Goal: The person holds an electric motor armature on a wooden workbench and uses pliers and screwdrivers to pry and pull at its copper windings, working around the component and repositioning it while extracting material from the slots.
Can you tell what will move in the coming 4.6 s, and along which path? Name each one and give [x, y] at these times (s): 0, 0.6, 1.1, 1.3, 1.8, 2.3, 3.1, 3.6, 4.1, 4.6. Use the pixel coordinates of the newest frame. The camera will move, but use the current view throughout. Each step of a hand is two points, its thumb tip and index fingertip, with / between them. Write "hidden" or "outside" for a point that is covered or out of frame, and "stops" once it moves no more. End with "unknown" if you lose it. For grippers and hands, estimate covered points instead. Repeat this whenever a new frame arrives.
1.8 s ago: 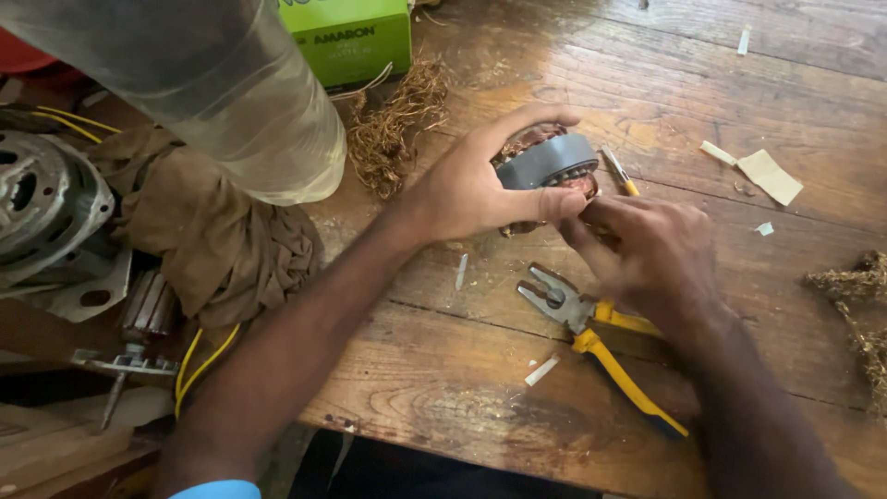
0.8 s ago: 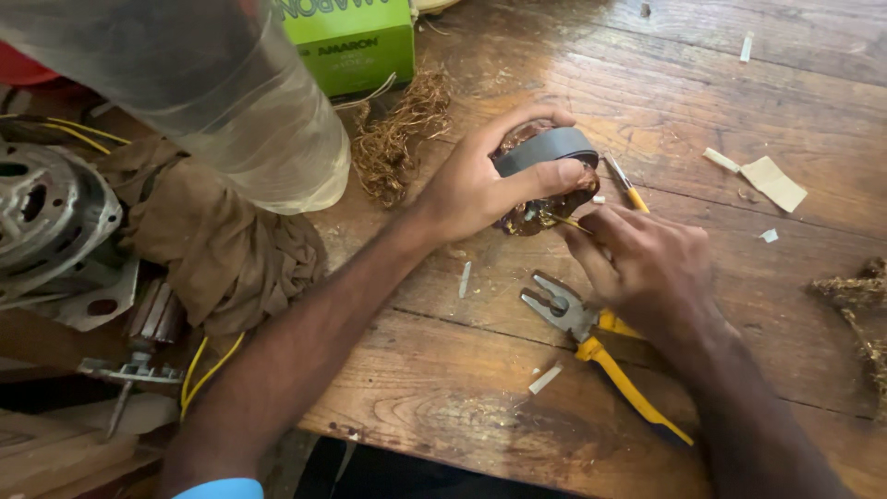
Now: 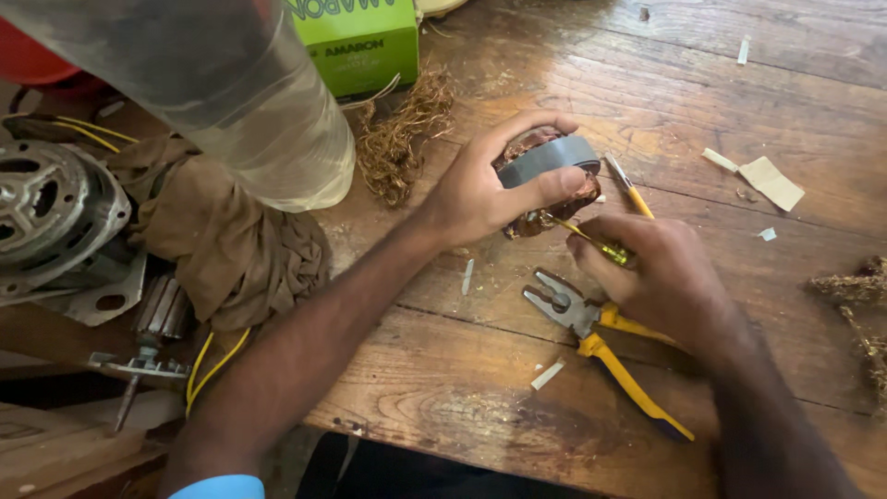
grey motor stator with copper windings: [549, 175] [550, 177] [568, 187] [569, 190] [550, 181] [547, 174] [539, 167] [544, 173] [557, 178] [557, 177]
small yellow screwdriver: [599, 244] [592, 243] [588, 256] hidden hidden hidden [593, 237] [602, 247] [592, 263] [587, 247]
left hand: [575, 187]/[576, 133] [572, 188]/[579, 137] [602, 206]/[586, 131] [598, 215]/[589, 140] [571, 192]/[578, 140] [565, 174]/[575, 135] [551, 164]/[562, 125] [555, 172]/[566, 126] [573, 182]/[570, 132] [584, 180]/[557, 121]
right hand: [578, 249]/[577, 236] [565, 244]/[560, 230] [566, 251]/[570, 244] [563, 247]/[571, 244] [567, 232]/[565, 236] [569, 226]/[559, 227] [567, 237]/[572, 217] [579, 248]/[589, 233] [573, 255]/[574, 247] [569, 244]/[575, 230]

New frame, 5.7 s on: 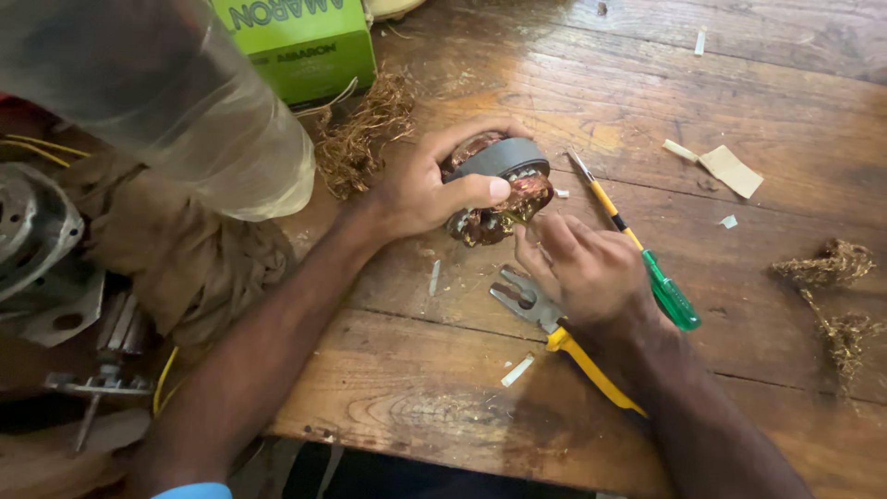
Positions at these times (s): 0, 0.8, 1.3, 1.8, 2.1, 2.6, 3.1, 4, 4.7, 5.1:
small yellow screwdriver: hidden [548, 242] [555, 221] hidden hidden hidden hidden hidden [558, 235] [564, 254]
left hand: [499, 193]/[522, 139] [543, 186]/[512, 130] [511, 165]/[504, 127] [502, 158]/[498, 125] [503, 161]/[503, 128] [518, 182]/[513, 134] [527, 194]/[519, 134] [530, 196]/[526, 138] [473, 173]/[501, 127] [501, 219]/[525, 145]
right hand: [521, 245]/[542, 241] [531, 231]/[553, 168] [544, 238]/[543, 202] [515, 253]/[513, 217] [513, 265]/[511, 224] [516, 258]/[517, 234] [526, 249]/[525, 227] [528, 244]/[512, 243] [546, 236]/[550, 226] [530, 245]/[531, 226]

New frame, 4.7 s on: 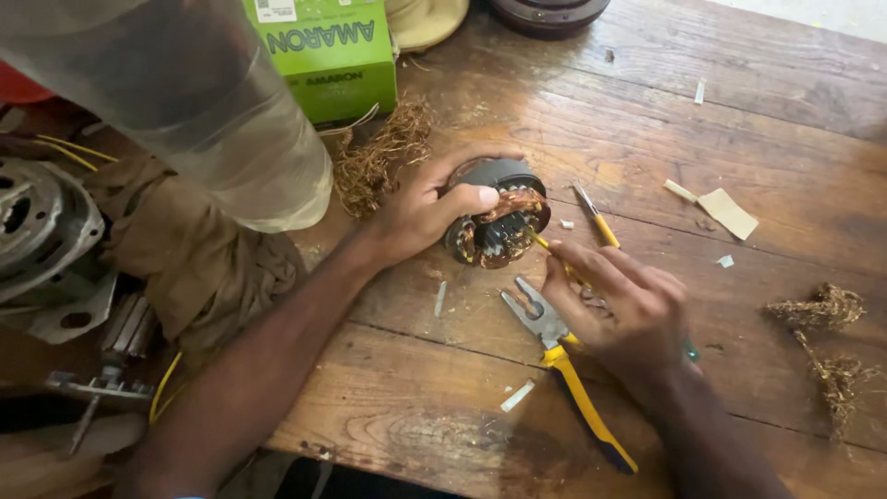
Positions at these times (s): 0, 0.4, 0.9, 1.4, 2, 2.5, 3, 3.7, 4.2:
grey motor stator with copper windings: [496, 208] [507, 219] [510, 224] [508, 227] [508, 225] [515, 226] [518, 222] [508, 216] [508, 215]
small yellow screwdriver: [565, 263] [570, 282] [596, 270] [603, 269] [599, 268] [578, 277] [562, 298] [566, 296] [568, 292]
left hand: [487, 200]/[514, 159] [512, 244]/[538, 177] [515, 250]/[518, 175] [499, 262]/[518, 201] [511, 260]/[511, 197] [528, 253]/[513, 203] [537, 241]/[521, 217] [525, 217]/[511, 192] [528, 219]/[502, 192]
right hand: [554, 264]/[558, 255] [538, 272]/[539, 254] [556, 258]/[547, 274] [567, 265]/[579, 262] [563, 264]/[576, 266] [557, 287]/[565, 269] [552, 311]/[555, 288] [553, 298]/[558, 284] [554, 296]/[559, 286]

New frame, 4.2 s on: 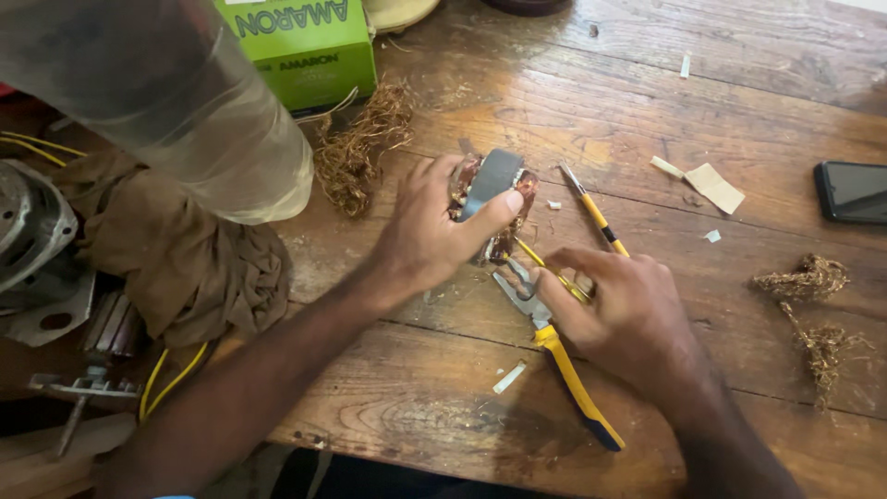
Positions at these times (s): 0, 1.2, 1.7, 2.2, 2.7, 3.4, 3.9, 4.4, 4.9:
grey motor stator with copper windings: [492, 197] [495, 191] [478, 179] [482, 183] [499, 190] [516, 199] [491, 185] [506, 195] [532, 212]
small yellow screwdriver: [554, 273] [543, 260] [540, 246] [538, 245] [540, 254] [561, 261] [549, 245] [556, 250] [564, 265]
left hand: [512, 201]/[486, 174] [516, 196]/[478, 168] [479, 152]/[481, 160] [496, 179]/[482, 156] [518, 202]/[497, 157] [533, 219]/[521, 178] [498, 177]/[506, 165] [510, 214]/[513, 164] [543, 254]/[536, 195]
right hand: [541, 278]/[546, 267] [533, 263]/[541, 253] [526, 241]/[535, 242] [526, 247]/[539, 242] [527, 253]/[535, 241] [544, 256]/[550, 245] [534, 244]/[545, 231] [542, 251]/[542, 233] [544, 257]/[546, 253]

